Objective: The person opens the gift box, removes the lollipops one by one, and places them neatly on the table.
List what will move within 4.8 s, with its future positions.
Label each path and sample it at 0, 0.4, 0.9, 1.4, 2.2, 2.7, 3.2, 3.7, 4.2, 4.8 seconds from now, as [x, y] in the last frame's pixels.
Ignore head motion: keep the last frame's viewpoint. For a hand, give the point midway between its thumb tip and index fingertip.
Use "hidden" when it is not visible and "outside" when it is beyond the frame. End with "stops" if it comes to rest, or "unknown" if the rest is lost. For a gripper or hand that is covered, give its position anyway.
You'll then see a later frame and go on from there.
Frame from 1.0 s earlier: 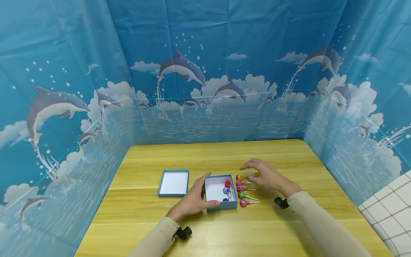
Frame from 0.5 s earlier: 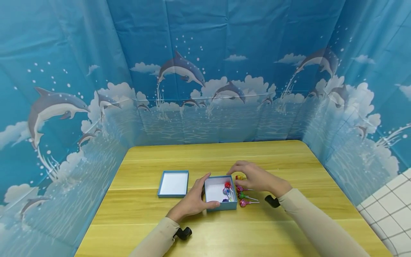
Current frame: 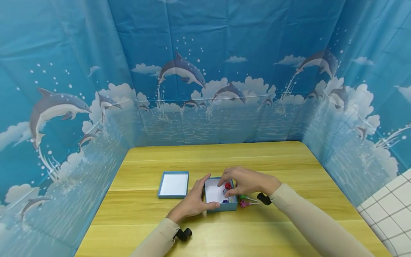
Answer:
purple lollipop: [226, 201] [226, 201] [223, 199] [217, 194] [216, 188] [219, 184] [223, 180] [231, 177] [238, 176] [246, 175]
right hand: [228, 192] [230, 198] [229, 195] [224, 194] [223, 189] [226, 186] [227, 181] [233, 180] [241, 177] [249, 176]

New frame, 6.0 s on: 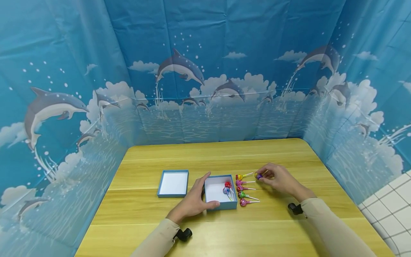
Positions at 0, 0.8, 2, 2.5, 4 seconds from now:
right hand: [265, 177] [266, 181] [266, 180] [261, 179] [229, 187]

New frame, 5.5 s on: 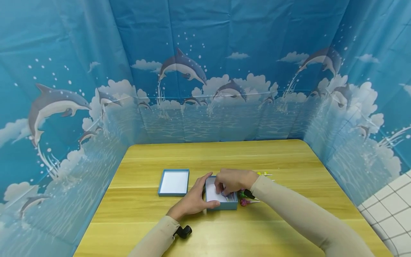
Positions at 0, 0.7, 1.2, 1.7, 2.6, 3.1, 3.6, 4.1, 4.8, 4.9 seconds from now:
light blue and red lollipop: hidden [220, 191] [220, 188] [223, 185] [227, 181] [230, 178] [236, 175] [243, 174] [254, 176] [256, 177]
right hand: [227, 194] [225, 190] [225, 188] [227, 185] [231, 182] [235, 179] [243, 177] [249, 176] [259, 177] [261, 177]

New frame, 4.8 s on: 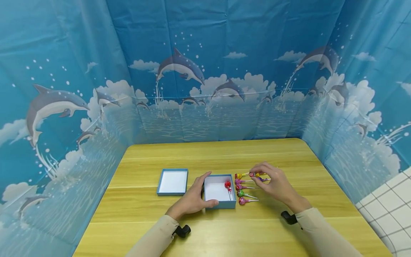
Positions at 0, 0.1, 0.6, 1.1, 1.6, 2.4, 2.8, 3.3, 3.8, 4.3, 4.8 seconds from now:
light blue and red lollipop: [252, 175] [254, 176] [259, 180] [261, 186] [260, 187] [260, 187] [262, 186] [262, 186] [262, 186] hidden hidden
right hand: [257, 176] [259, 176] [266, 180] [266, 186] [266, 188] [266, 186] [265, 186] [261, 184] [255, 184] [247, 185] [241, 184]

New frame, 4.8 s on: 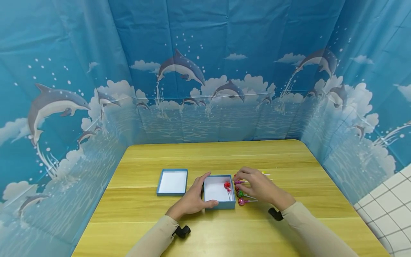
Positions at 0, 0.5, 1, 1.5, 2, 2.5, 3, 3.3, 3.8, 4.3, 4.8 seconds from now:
pink lollipop: hidden hidden hidden hidden [211, 198] [211, 195] [211, 193] [211, 191] [212, 186] [220, 184] [230, 185]
right hand: [241, 184] [235, 185] [229, 187] [225, 197] [223, 196] [217, 194] [218, 194] [219, 192] [219, 187] [226, 185] [238, 186]

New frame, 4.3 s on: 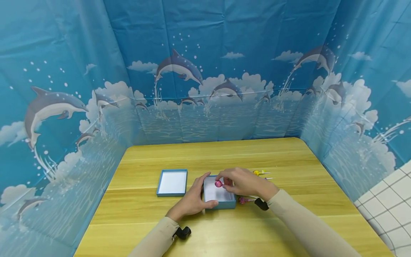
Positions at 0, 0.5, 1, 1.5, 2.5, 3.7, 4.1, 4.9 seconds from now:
pink lollipop: [219, 183] [230, 185] [240, 185] [251, 186] [263, 191] [264, 192] [263, 193] hidden
right hand: [226, 184] [237, 185] [247, 185] [258, 187] [269, 191] [272, 192] [272, 188] [242, 184]

